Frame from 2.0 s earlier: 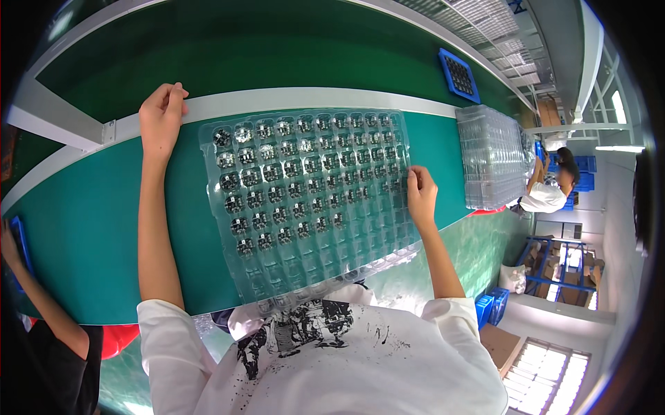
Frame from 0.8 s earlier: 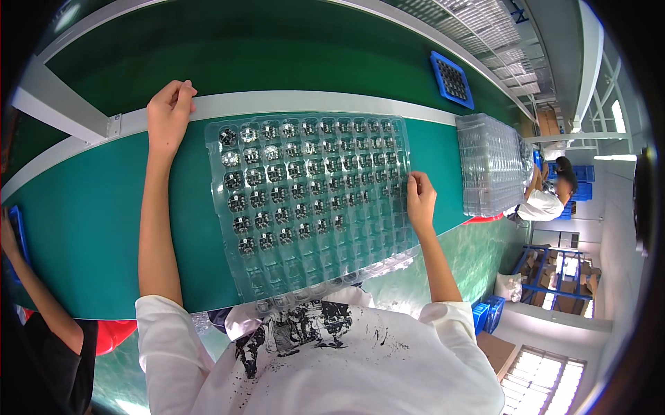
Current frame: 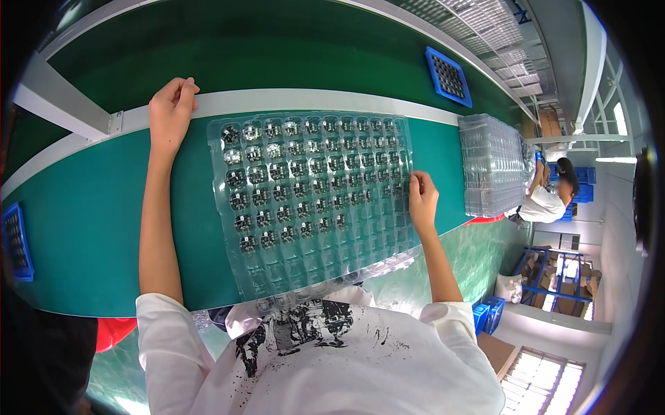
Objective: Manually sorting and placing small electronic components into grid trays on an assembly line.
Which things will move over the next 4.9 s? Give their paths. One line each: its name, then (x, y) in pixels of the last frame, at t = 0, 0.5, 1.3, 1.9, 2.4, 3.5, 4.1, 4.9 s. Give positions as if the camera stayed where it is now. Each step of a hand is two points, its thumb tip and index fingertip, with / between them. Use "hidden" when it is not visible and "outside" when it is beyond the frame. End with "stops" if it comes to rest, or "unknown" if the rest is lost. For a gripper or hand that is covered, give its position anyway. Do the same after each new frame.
blue plastic tray of round parts: (448, 77) (448, 77) (448, 77) (448, 77) (448, 77) (404, 53) (412, 76) (334, 201)
right hand: (413, 177)/(411, 176) (413, 177)/(411, 176) (413, 177)/(411, 176) (421, 167)/(415, 168) (439, 92)/(433, 95) (439, 68)/(438, 74) (457, 92)/(457, 100) (407, 207)/(399, 209)

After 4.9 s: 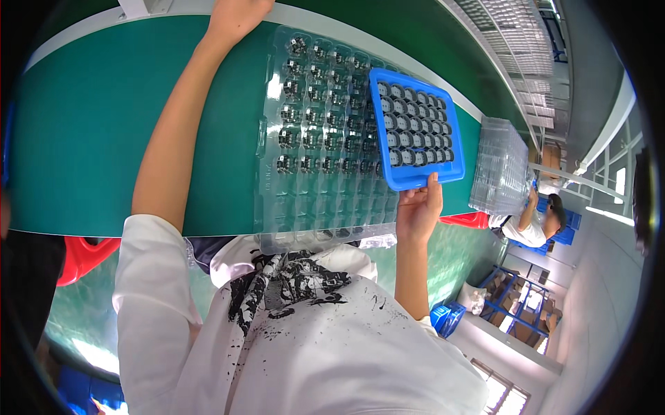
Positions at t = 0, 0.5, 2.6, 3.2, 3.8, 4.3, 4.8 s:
blue plastic tray of round parts: (417, 129) (404, 110) stops
small round black circuit board: (378, 167) (378, 167) (369, 129) stops
small round black circuit board: (365, 166) (365, 166) (365, 166) (365, 166) (392, 156) (389, 133) (387, 132)
right hand: (436, 174)/(428, 174) (413, 171)/(394, 167) (382, 138)/(379, 131) (380, 146)/(382, 141) (396, 169)/(395, 163) (396, 142)/(398, 137) (395, 141)/(395, 134)

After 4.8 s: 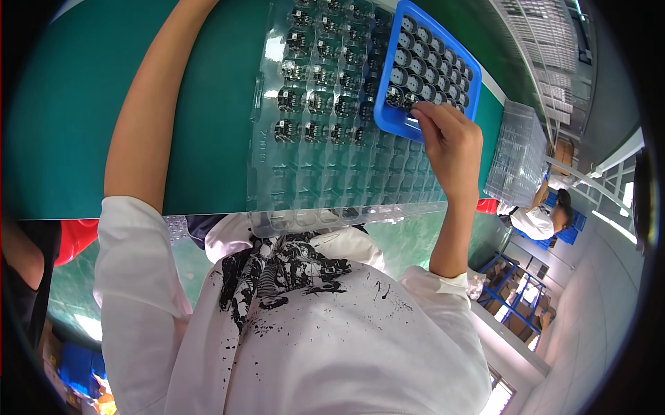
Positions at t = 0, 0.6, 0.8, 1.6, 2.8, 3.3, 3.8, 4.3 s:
small round black circuit board: (356, 135) (356, 135) (356, 135) (359, 137) (400, 77) stops
small round black circuit board: (336, 134) (336, 134) (336, 134) (336, 134) (336, 134) (336, 134) (352, 139) (416, 84)
right hand: (419, 113)/(420, 106) (415, 112)/(415, 105) (414, 112)/(415, 106) (368, 154)/(361, 142) (407, 86)/(404, 77) (410, 101)/(407, 87) (367, 151)/(362, 142) (427, 94)/(426, 85)

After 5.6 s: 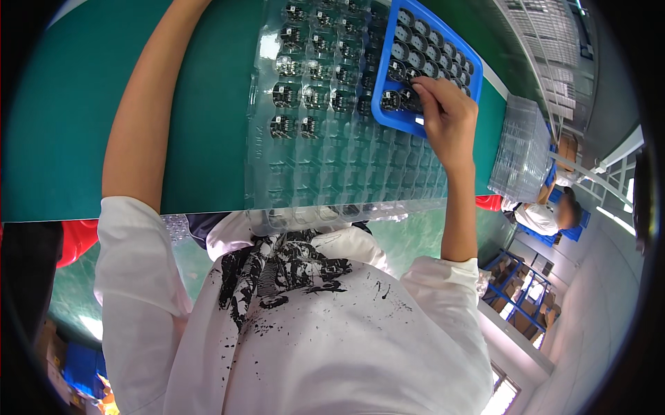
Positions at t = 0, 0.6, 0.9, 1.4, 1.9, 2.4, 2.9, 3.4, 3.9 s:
small round black circuit board: (308, 128) (308, 128) (308, 128) (421, 69) (404, 52) stops
small round black circuit board: (281, 127) (281, 127) (281, 127) (281, 127) (281, 127) (281, 127) (281, 127) (403, 73) (430, 70)
right hand: (419, 87)/(418, 81) (421, 91)/(420, 84) (341, 144)/(337, 127) (423, 83)/(423, 75) (415, 60)/(416, 52) (410, 61)/(409, 52) (363, 114)/(359, 98) (416, 88)/(413, 77) (437, 72)/(437, 64)

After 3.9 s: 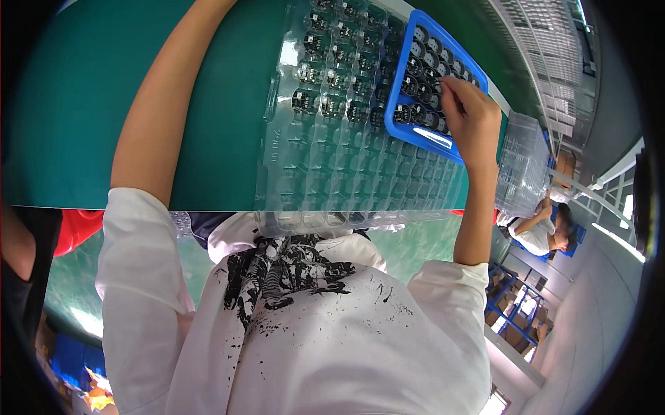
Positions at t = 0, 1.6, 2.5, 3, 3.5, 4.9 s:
small round black circuit board: (302, 101) (302, 101) (304, 101) (431, 53) (419, 50) (418, 50)
small round black circuit board: (330, 106) (330, 106) (330, 106) (330, 106) (330, 106) (443, 66)
right hand: (445, 88)/(445, 80) (442, 89)/(438, 77) (306, 128)/(313, 119) (439, 58)/(441, 52) (430, 57)/(431, 51) (451, 67)/(453, 62)

